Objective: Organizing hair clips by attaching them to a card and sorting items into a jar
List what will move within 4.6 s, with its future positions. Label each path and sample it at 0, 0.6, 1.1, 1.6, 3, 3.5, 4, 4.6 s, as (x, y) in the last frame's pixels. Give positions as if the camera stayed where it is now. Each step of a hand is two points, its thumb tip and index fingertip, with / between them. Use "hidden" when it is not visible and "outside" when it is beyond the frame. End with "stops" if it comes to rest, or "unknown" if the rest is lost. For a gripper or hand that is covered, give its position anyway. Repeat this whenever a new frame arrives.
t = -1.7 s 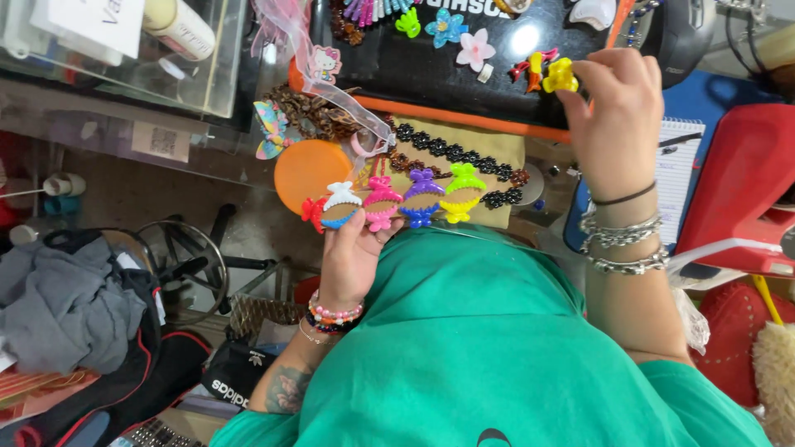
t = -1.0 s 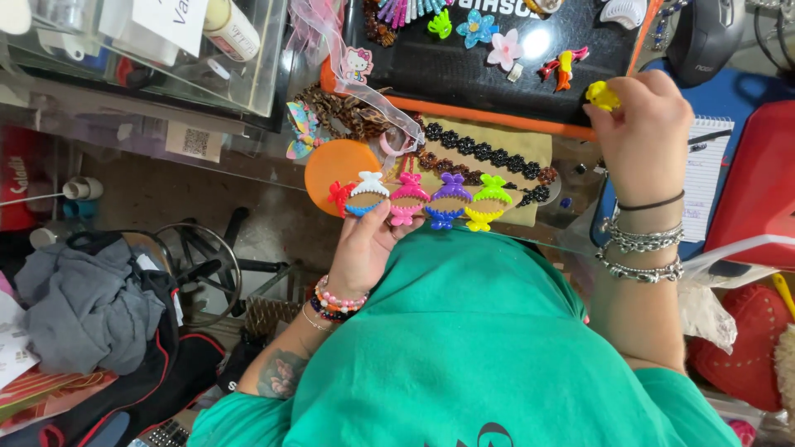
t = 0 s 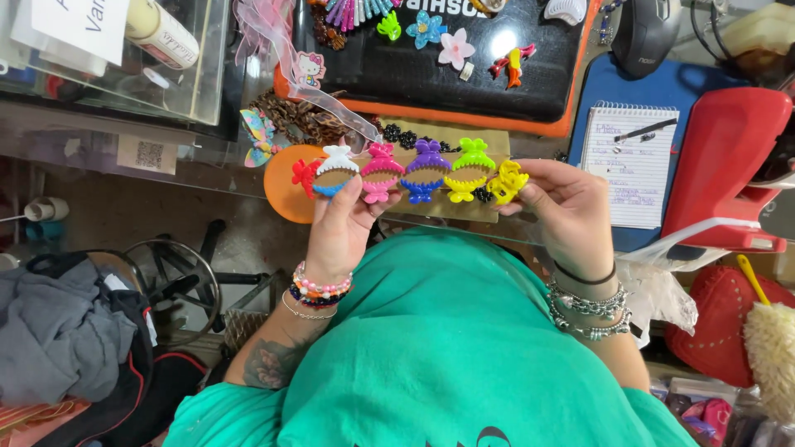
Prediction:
yellow butterfly claw clip: (507, 183) (504, 167) (499, 176) (511, 170) outside outside stops
cardboard strip of colorful butterfly clips: (404, 175) (397, 177) (397, 185) (406, 174) outside outside stops
card of multicolored snap clips: (358, 10) (358, 10) (358, 10) (358, 10) (358, 10) (358, 10) (358, 10) outside
left hand: (358, 183)/(367, 166) (352, 191)/(359, 169) (350, 198)/(358, 178) (362, 187)/(367, 169) outside unknown
right hand: (518, 182)/(511, 161) (516, 164)/(508, 146) (509, 174)/(502, 155) (575, 171)/(528, 145) (663, 287)/(640, 281) (653, 286)/(633, 281) (608, 274)/(594, 268) (556, 243)/(542, 249)

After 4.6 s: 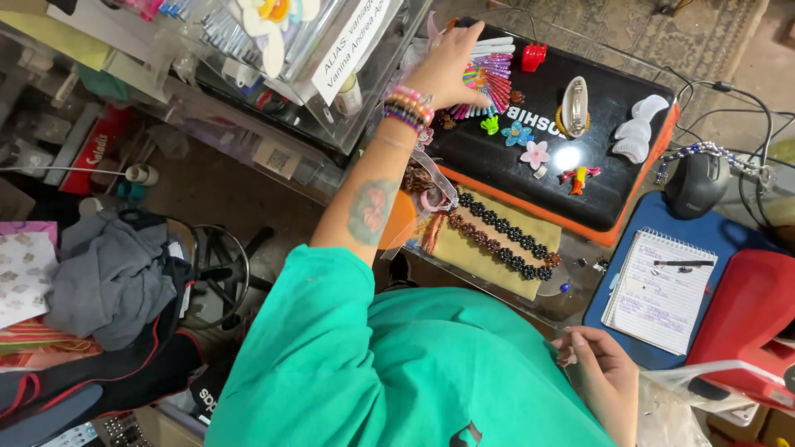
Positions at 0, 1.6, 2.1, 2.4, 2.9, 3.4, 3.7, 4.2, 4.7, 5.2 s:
card of multicolored snap clips: (484, 77) hidden hidden hidden outside outside outside outside outside outside
right hand: (577, 333)/(562, 335) (647, 421)/(630, 407) outside outside outside unknown

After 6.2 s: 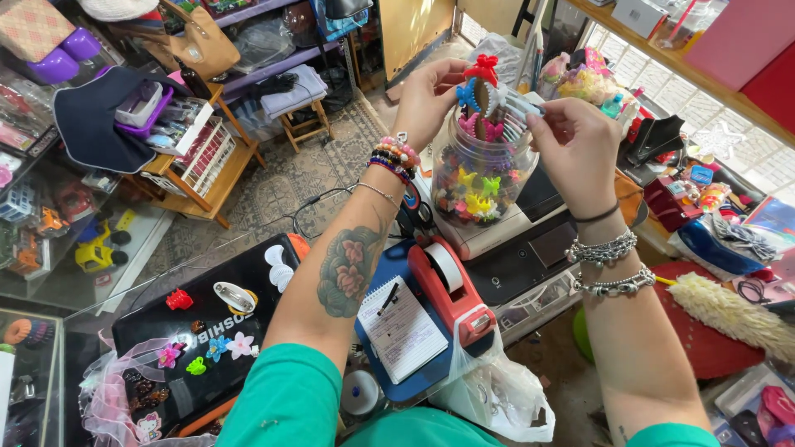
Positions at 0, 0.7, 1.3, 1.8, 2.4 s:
card of multicolored snap clips: (509, 118) (508, 115) (517, 108) (518, 106) (528, 111)
left hand: (479, 87)/(480, 71) (470, 94)/(475, 79) (475, 105)/(473, 90) (478, 110)/(476, 101) (470, 95)/(470, 105)
right hand: (529, 115)/(536, 117) (525, 117)/(539, 100) (537, 99)/(540, 86) (527, 95)/(531, 89) (543, 105)/(525, 103)

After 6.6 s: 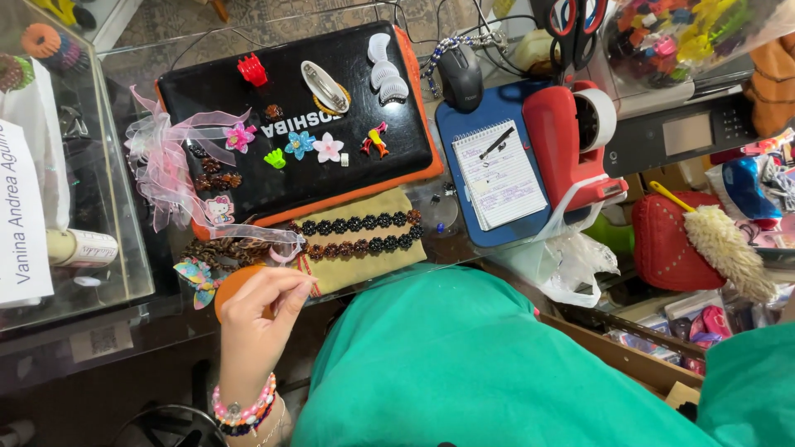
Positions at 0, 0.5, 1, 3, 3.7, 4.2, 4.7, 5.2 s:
cardboard strip of black and brown flower clips: (358, 237) (358, 237) (358, 237) (358, 237) (358, 237) (377, 224) (368, 226) (338, 241)
left hand: (307, 286)/(314, 289) (318, 284)/(323, 291) (378, 239)/(385, 245) outside (334, 283)/(335, 274) (348, 280)/(348, 263) (373, 262)/(337, 222) (320, 260)/(308, 244)

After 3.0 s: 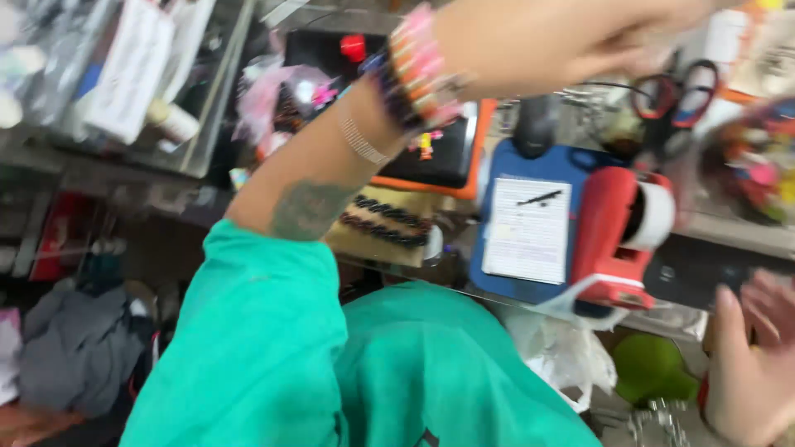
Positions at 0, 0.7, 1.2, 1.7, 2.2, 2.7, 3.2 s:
cardboard strip of black and brown flower clips: (385, 222) (385, 222) (394, 214) (378, 208) (354, 211) (301, 222) (253, 239)
left hand: (655, 56)/outside (331, 242)/(336, 236) (339, 244)/(352, 233) (353, 233)/(349, 190) (323, 214)/(330, 201) (272, 224)/(274, 209) (216, 244)/(220, 233)
right hand: (728, 294)/(760, 283) (395, 254)/(400, 212) (403, 247)/(406, 197) (386, 264)/(399, 208) (408, 231)/(404, 218) (383, 199)/(376, 190) (291, 135)/(283, 111)

